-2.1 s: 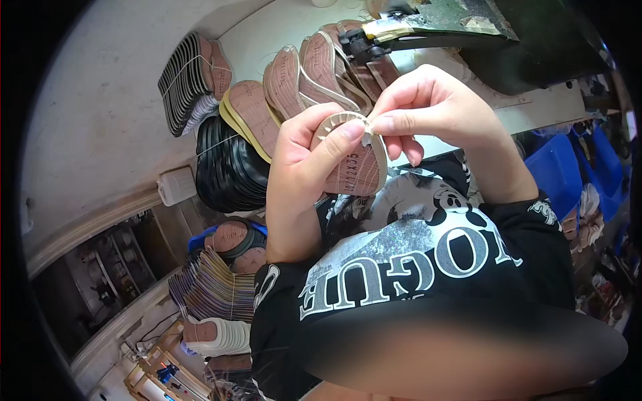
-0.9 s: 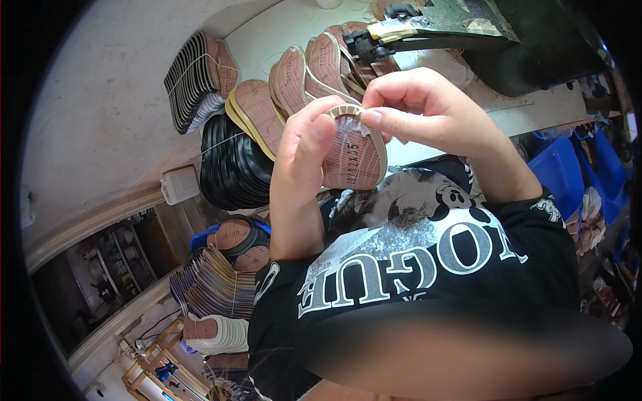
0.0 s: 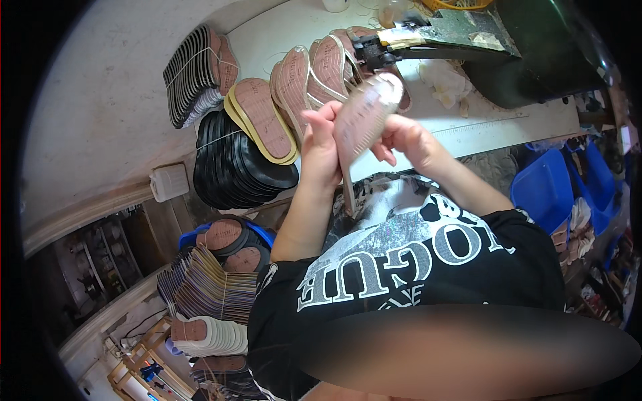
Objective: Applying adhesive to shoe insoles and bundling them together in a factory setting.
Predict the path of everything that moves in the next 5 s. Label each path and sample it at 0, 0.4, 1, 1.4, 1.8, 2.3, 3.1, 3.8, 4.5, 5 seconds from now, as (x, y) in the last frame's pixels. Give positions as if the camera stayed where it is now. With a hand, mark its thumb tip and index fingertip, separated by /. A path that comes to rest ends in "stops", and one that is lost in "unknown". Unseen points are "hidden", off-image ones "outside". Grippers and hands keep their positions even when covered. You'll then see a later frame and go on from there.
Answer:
pink insole with gold edging: (361, 125) (314, 141) (283, 143) (285, 162) (285, 126) (278, 116) (285, 112) (291, 99) (301, 82) (301, 82)
pink insole with yellow-gold edging: (265, 119) (265, 119) (265, 119) (265, 119) (265, 119) (265, 119) (267, 123) (317, 109) (355, 98) (381, 76)
left hand: (299, 113)/(355, 113) (325, 111)/(345, 121) (286, 119)/(302, 103) (285, 127)/(327, 121) (265, 122)/(280, 120) (216, 132)/(232, 130) (253, 119)/(236, 117) (284, 112)/(276, 90) (348, 74)/(339, 56) (352, 36)/(345, 29)
right hand: (425, 126)/(373, 151) (376, 139)/(372, 151) (343, 208)/(333, 181) (337, 195)/(336, 193) (329, 186)/(321, 160) (335, 142)/(321, 114) (332, 153)/(304, 119) (325, 122)/(314, 101) (378, 94)/(378, 104) (416, 39)/(393, 54)

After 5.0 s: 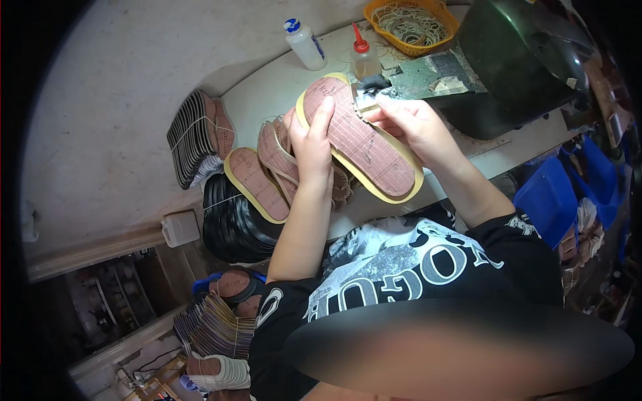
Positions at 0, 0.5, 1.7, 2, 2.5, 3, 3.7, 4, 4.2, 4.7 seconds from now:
pink insole with yellow-gold edging: (356, 138) (365, 114) (329, 110) (326, 120) (345, 159) (376, 136) (356, 123) (351, 120) (348, 114) (337, 117)
left hand: (326, 102)/(322, 93) (336, 78)/(335, 73) (346, 104)/(330, 103) (343, 101)/(328, 108) (356, 109)/(342, 134) (357, 110)/(326, 142) (349, 109)/(343, 96) (344, 101)/(317, 64) (352, 110)/(352, 88) (332, 110)/(305, 111)
right hand: (380, 102)/(361, 119) (391, 164)/(377, 173) (361, 101)/(340, 121) (360, 97)/(340, 118) (366, 106)/(354, 124) (391, 183)/(380, 177) (368, 177)/(358, 180) (364, 158)/(351, 162) (362, 139)/(347, 149) (367, 120)/(347, 127)

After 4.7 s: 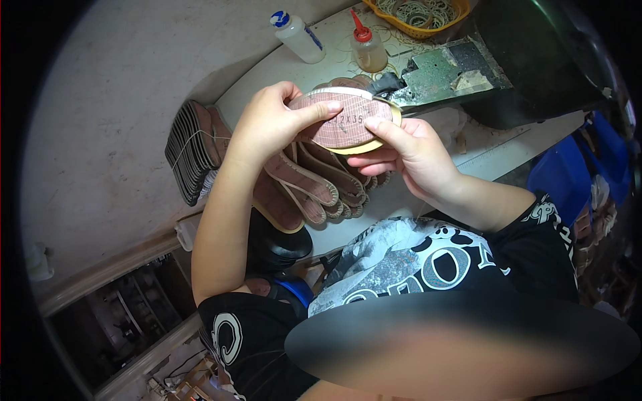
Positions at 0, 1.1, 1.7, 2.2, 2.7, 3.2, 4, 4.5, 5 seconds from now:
pink insole with yellow-gold edging: (339, 120) (374, 149) (363, 126) (305, 169) (285, 168) stops
pink insole with yellow-gold edging: (275, 203) (275, 203) (275, 203) (261, 191) (236, 207) (308, 219) (339, 199) (358, 210) (339, 172)
left hand: (333, 109)/(303, 111) (356, 116)/(348, 151) (340, 97)/(324, 128) (276, 188)/(245, 183) (257, 197)/(250, 192) (301, 189)/(295, 161) (320, 170)/(320, 145) (335, 164)/(343, 134) (330, 155)/(321, 137)
right hand: (373, 120)/(351, 127) (367, 150)/(355, 139) (396, 153)/(384, 162) (345, 198)/(344, 163) (362, 211)/(350, 186) (370, 201)/(357, 181) (382, 177)/(362, 152) (380, 194)/(350, 163) (366, 158)/(367, 164)

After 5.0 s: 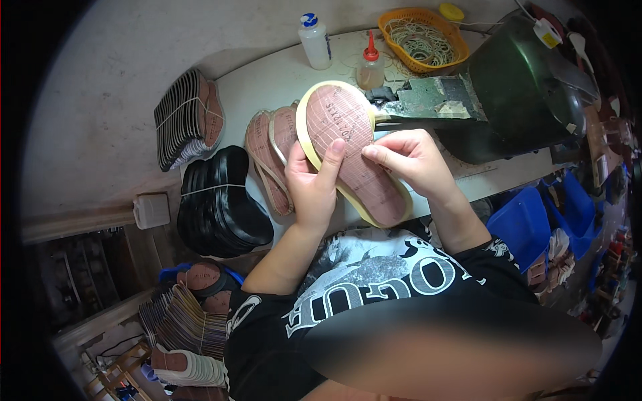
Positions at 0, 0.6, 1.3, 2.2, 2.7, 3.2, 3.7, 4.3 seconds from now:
pink insole with yellow-gold edging: (350, 153) (356, 136) (349, 102) (320, 131) (339, 175) (375, 155) (359, 130) (355, 117)
left hand: (335, 143)/(327, 126) (327, 96)/(325, 92) (338, 71)/(314, 45) (355, 109)/(331, 114) (367, 120)/(343, 141) (364, 98)/(334, 124) (361, 118)/(351, 105) (353, 98)/(353, 79)
right hand: (367, 153)/(364, 161) (396, 150)/(378, 163) (360, 127)/(338, 141) (375, 111)/(348, 128) (375, 128)/(360, 145) (393, 178)/(379, 179) (381, 146)/(363, 150) (374, 135)/(353, 146)

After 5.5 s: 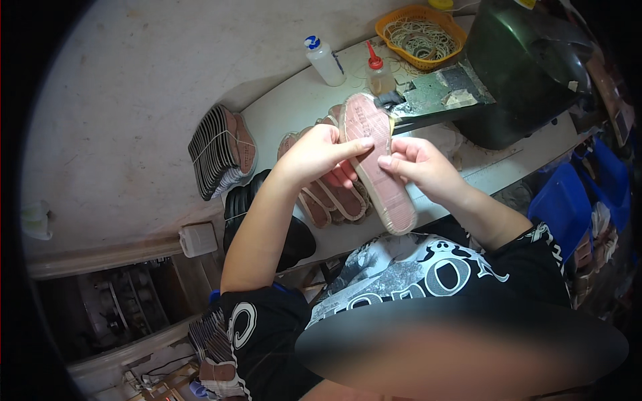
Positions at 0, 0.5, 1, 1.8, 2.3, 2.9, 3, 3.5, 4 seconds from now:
pink insole with gold edging: (318, 195) (318, 195) (318, 195) (318, 195) (318, 195) (318, 195) (318, 195) (274, 215) (285, 207)
pink insole with yellow-gold edging: (376, 160) (377, 136) (329, 163) (305, 170) (344, 170) (329, 168) (339, 163) stops
stack of pink gold-edged insoles: (334, 188) (334, 188) (334, 188) (334, 188) (334, 188) (328, 175) (334, 172) (330, 183) (332, 179)
left hand: (372, 138)/(360, 159) (366, 116)/(350, 136) (299, 158)/(328, 134) (301, 170)/(307, 154) (314, 167)/(332, 161) (310, 171)/(298, 172) (310, 172)/(294, 177) (314, 189)/(311, 180) (314, 190)/(311, 183)
right hand: (380, 160)/(374, 162) (402, 161)/(396, 179) (348, 161)/(352, 196) (367, 198)/(348, 178) (343, 190)/(348, 168) (348, 195)/(347, 154) (359, 193)/(368, 153) (354, 211)/(358, 166) (362, 165)/(377, 133)

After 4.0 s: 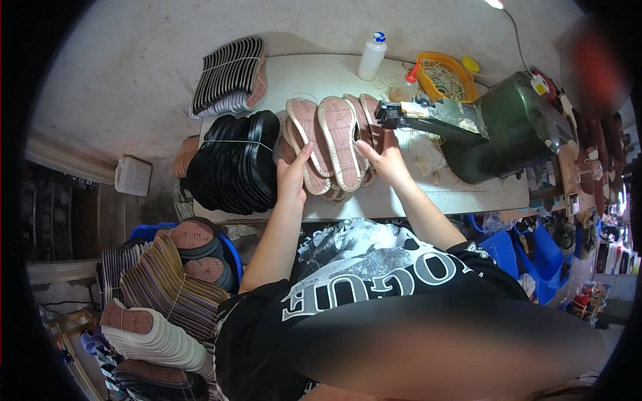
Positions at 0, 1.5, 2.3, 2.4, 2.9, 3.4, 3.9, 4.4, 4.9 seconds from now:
pink insole with yellow-gold edging: (341, 140) (349, 152) (354, 158) (357, 159) hidden hidden hidden hidden hidden
stack of pink gold-edged insoles: (331, 145) (323, 158) (327, 159) (332, 159) (334, 160) (338, 163) (342, 161) (343, 163) (336, 161)
left hand: (312, 147)/(305, 143) (324, 175)/(296, 153) (332, 181)/(287, 147) (332, 177)/(290, 146) (342, 176)/(306, 142) (350, 172)/(324, 139) (355, 168)/(332, 142) (338, 137)/(333, 123) (333, 132)/(327, 125)
right hand: (360, 146)/(380, 130) (364, 162)/(334, 158) (370, 158)/(367, 167) (368, 161)/(362, 168) (378, 170)/(389, 149) (370, 175)/(388, 150) (347, 199)/(392, 147) (348, 192)/(393, 142) (339, 191)/(381, 141)

